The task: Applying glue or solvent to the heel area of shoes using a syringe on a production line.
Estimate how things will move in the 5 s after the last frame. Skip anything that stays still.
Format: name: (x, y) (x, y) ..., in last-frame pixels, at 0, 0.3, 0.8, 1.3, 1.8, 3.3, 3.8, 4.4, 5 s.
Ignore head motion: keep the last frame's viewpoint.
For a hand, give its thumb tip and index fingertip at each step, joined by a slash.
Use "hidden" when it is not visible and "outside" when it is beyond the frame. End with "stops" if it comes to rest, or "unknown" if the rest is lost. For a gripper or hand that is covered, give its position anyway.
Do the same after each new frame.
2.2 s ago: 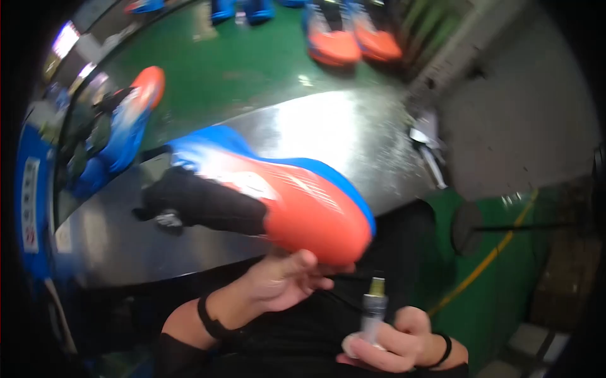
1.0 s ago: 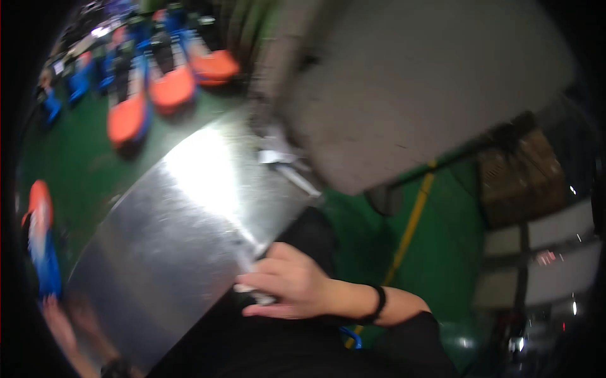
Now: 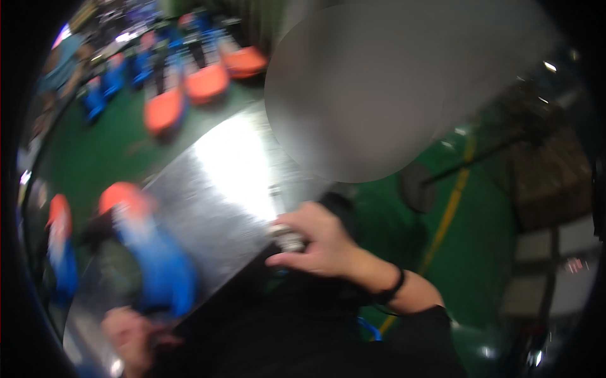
glue syringe with yellow needle: (282, 219) (296, 208) (292, 218) (179, 256) (87, 300) (135, 288) (54, 247) (48, 203) (304, 182)
orange and blue sneaker: (144, 248) (162, 245) (166, 250) (146, 276) (163, 284) (142, 286) (144, 283) (140, 286) (159, 256)
left hand: (143, 318)/(150, 317) (100, 255)/(107, 258) (113, 199)/(120, 197) (88, 265)/(85, 217) (121, 318)/(84, 254) (88, 291)/(84, 234) (101, 301)/(76, 241) (90, 293)/(78, 236) (93, 256)/(87, 215)
right hand: (279, 259)/(284, 224) (291, 253)/(293, 211) (295, 259)/(296, 223) (262, 353)/(197, 273) unknown

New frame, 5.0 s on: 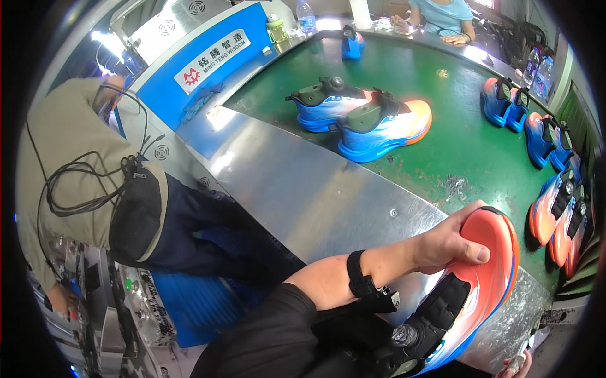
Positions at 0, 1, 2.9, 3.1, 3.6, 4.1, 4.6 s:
glue syringe with yellow needle: (516, 364) (512, 346) (490, 351) (476, 360) (450, 376) (448, 377) (446, 358)
orange and blue sneaker: (464, 293) (469, 304) (464, 286) (455, 286) (421, 281) (376, 276) (358, 264)
left hand: (486, 258)/(499, 222) (459, 297)/(484, 236) (466, 253)/(477, 210) (463, 238)/(471, 217) (430, 193)/(437, 196) (379, 185)/(387, 191) (313, 220)/(324, 215)

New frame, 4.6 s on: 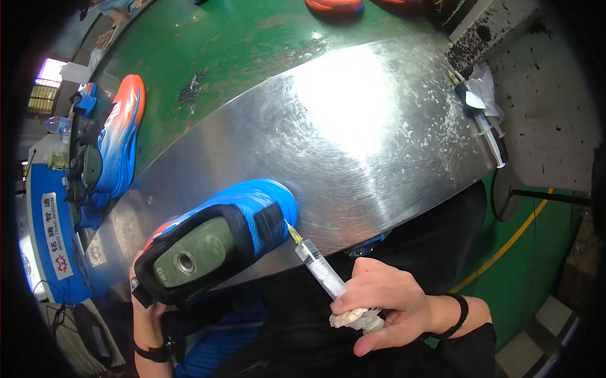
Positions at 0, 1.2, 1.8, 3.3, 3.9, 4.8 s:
glue syringe with yellow needle: (325, 275) (336, 354) (424, 365) (404, 331) (457, 301) (459, 212)
orange and blue sneaker: (216, 241) (243, 242) (272, 241) (288, 204) (282, 212) outside
left hand: (144, 268)/(153, 250) (264, 341)/(288, 300) (329, 315)/(357, 291) (342, 281)/(386, 249) (315, 317)/(351, 279) (139, 147)/(157, 140)
right hand: (352, 354)/(334, 312) outside outside (394, 351)/(393, 353) (404, 343)/(429, 336) (426, 278)/(444, 237)

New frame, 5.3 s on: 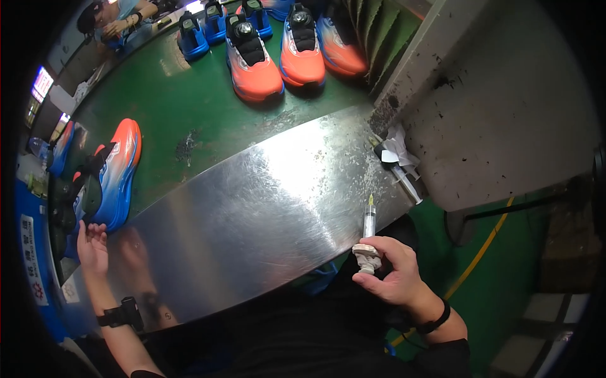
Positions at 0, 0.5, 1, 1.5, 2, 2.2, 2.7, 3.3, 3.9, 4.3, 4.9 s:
glue syringe with yellow needle: (368, 232) (370, 228) (370, 222) (355, 236) (162, 304) (139, 298) (126, 296) (173, 276) (223, 276) (251, 292) (295, 301)
orange and blue sneaker: (112, 178) (165, 227) (201, 222) (205, 227) (206, 255) (206, 264) (201, 264) (191, 257) (186, 251) (194, 247) (191, 262)
left hand: (82, 220)/(89, 227) (144, 281)/(163, 296) (129, 194)/(136, 189) (130, 199)/(146, 161) (162, 286)/(136, 212) (171, 300)/(136, 223) (166, 305)/(130, 224) (139, 274)/(131, 205) (121, 244)/(139, 194) (130, 221)/(149, 192) (146, 319)/(152, 296)
right hand: (354, 275)/(363, 242) (360, 269)/(368, 236) (369, 257)/(371, 220) (391, 322)/(380, 240) outside/(162, 353) outside/(136, 347) unknown

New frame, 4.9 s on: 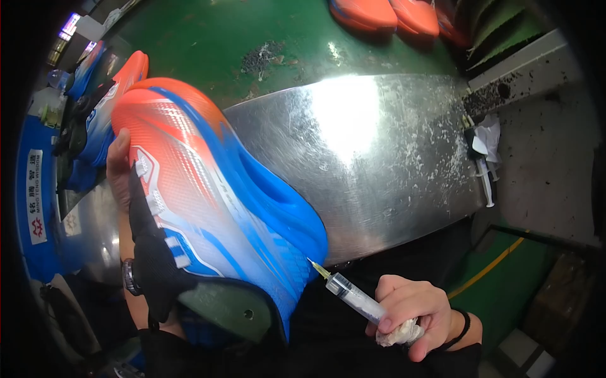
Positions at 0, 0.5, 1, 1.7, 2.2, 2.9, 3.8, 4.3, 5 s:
glue syringe with yellow needle: (360, 301) (333, 275) (307, 262) (294, 319) (355, 374) (414, 354) (385, 332) (434, 334) (448, 261)
orange and blue sneaker: (213, 208) (196, 225) (206, 223) (223, 224) (236, 239) (281, 226) (285, 200) (277, 205) outside
left hand: (145, 274)/(157, 244) (120, 271)/(128, 249) (146, 293)/(152, 255) (212, 340)/(235, 289) (262, 334)/(288, 299) (344, 293)/(368, 267) (333, 283)/(381, 261) (316, 312)/(353, 281) (259, 53)/(287, 59)
right hand: (421, 367)/(379, 331) (366, 359)/(348, 311) (321, 345)/(313, 300) outside/(304, 357) outside outside (369, 355)/(372, 354) (383, 372)/(404, 361) (412, 322)/(433, 283)

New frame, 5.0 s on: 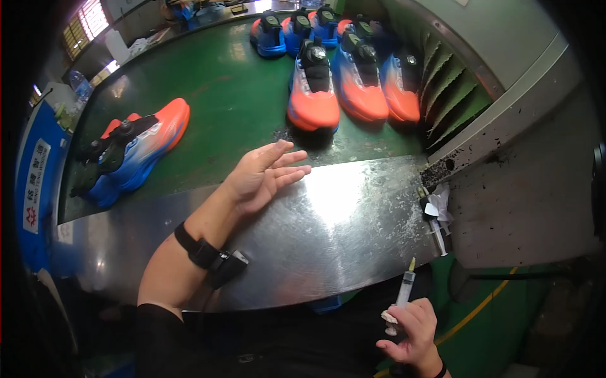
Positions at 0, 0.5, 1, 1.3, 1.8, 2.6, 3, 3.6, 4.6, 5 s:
glue syringe with yellow needle: (403, 293) (425, 247) (418, 256) (415, 258) (418, 219) (422, 201) (394, 117) (374, 130) (383, 282) (276, 307)
orange and blue sneaker: (142, 149) (142, 149) (156, 141) (197, 189) (264, 234) (249, 235) (259, 229) (246, 237) (230, 250) (254, 256)
left hand: (276, 143)/(293, 147) (98, 166)/(108, 167) (99, 164)/(103, 167) (128, 192)/(138, 206) (196, 262)/(202, 273) (191, 169)/(200, 168) (211, 162)/(219, 163) (195, 185)/(199, 153) (174, 198)/(202, 178) (198, 264)/(196, 189)
right hand: (378, 340)/(393, 310) (422, 271)/(422, 261) (420, 278)/(419, 270) (412, 280)/(410, 270) (408, 250)/(410, 223) (409, 238)/(411, 207) (372, 168)/(384, 128) (353, 161)/(364, 122) (406, 369)/(393, 297) outside/(309, 351)

